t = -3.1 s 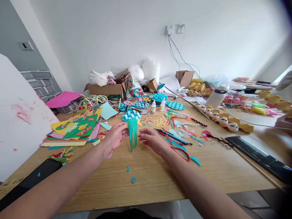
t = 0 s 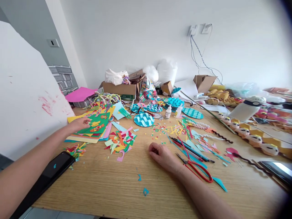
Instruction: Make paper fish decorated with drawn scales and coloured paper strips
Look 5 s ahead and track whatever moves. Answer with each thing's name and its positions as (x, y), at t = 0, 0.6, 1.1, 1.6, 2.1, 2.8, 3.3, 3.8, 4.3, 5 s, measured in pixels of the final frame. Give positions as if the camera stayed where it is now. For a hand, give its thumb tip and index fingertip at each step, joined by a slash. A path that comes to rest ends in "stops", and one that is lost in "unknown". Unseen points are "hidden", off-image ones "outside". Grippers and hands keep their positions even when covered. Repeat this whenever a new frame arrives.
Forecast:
green paper fish cutout: hidden hidden (80, 119) (136, 124) (146, 146) (146, 150) (147, 152) stops
left hand: (94, 123)/(93, 122) (88, 128)/(87, 126) (89, 121)/(88, 120) (133, 127)/(133, 126) (143, 145)/(144, 143) (141, 153)/(148, 146) (141, 153)/(148, 147) (141, 151)/(147, 148) (141, 149)/(146, 147) (144, 151)/(147, 153)
right hand: (152, 153)/(150, 155) (153, 154)/(149, 156) (152, 154)/(149, 156) (151, 154)/(151, 156) (158, 149)/(157, 149) (154, 144)/(152, 146) (154, 149)/(153, 152) (155, 150)/(152, 152) (155, 151)/(152, 151) (155, 149)/(153, 152)

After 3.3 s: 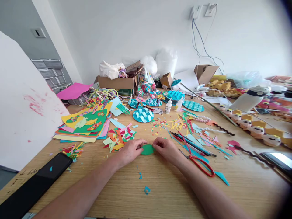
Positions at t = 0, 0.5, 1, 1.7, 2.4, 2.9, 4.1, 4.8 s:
red pen: (181, 138) (181, 138) (181, 138) (181, 138) (181, 138) (181, 138) (181, 138) (191, 140)
left hand: (141, 150)/(149, 143) (141, 148)/(147, 144) (141, 146)/(146, 144) (144, 149)/(148, 150) (142, 149)/(146, 150) (143, 159)/(151, 157) (141, 159)/(147, 157) (140, 165)/(145, 157)
right hand: (154, 146)/(153, 148) (155, 147)/(152, 148) (156, 147)/(152, 147) (155, 145)/(153, 148) (158, 149)/(155, 147) (202, 144)/(198, 148) (195, 145)/(194, 147) (203, 153)/(201, 151)

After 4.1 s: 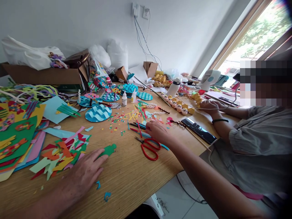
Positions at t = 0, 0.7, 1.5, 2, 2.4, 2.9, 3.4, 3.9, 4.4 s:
red pen: (139, 126) (142, 127) (129, 148) (125, 143) (126, 146) (126, 145) (124, 151) (123, 153) (122, 153)
left hand: (99, 165)/(108, 159) (99, 172)/(105, 160) (101, 171)/(106, 161) stops
right hand: (147, 129)/(147, 131) (150, 135)/(149, 134) (128, 151)/(126, 152) (122, 145)/(118, 139) (116, 145)/(119, 146) (116, 147)/(116, 146) (114, 152)/(114, 152) (111, 155)/(111, 155) (112, 155)/(110, 155)

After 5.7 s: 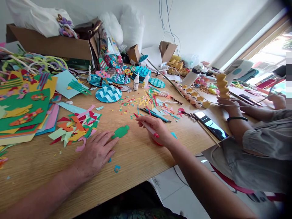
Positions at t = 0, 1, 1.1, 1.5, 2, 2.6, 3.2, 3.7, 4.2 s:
red pen: (146, 126) (132, 134) stops
right hand: (142, 123)/(135, 122) (122, 134)/(122, 134) (121, 135)/(121, 134) (120, 135)/(120, 135) (122, 136)/(120, 136) (122, 135)/(121, 135) (122, 135)/(121, 135) (122, 134)/(122, 134) (123, 133)/(122, 133)

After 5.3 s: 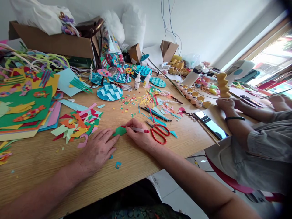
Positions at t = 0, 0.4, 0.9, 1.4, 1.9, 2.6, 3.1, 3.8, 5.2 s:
right hand: (125, 129)/(125, 129) (125, 130)/(125, 130) (126, 128)/(126, 129) (127, 128)/(126, 129) (127, 128)/(126, 129) (128, 127)/(127, 128) (128, 127)/(127, 129) (129, 126)/(129, 127) (131, 126)/(130, 127)

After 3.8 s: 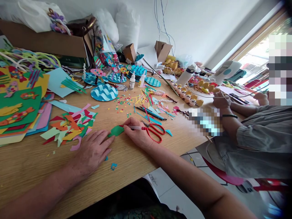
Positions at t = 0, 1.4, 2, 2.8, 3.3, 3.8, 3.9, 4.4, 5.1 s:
red pen: (133, 127) (134, 127) (133, 128) (132, 131) (128, 133) stops
right hand: (125, 126)/(124, 128) (126, 126)/(125, 128) (125, 127)/(124, 129) (123, 129)/(123, 130) (117, 133)/(117, 134) stops

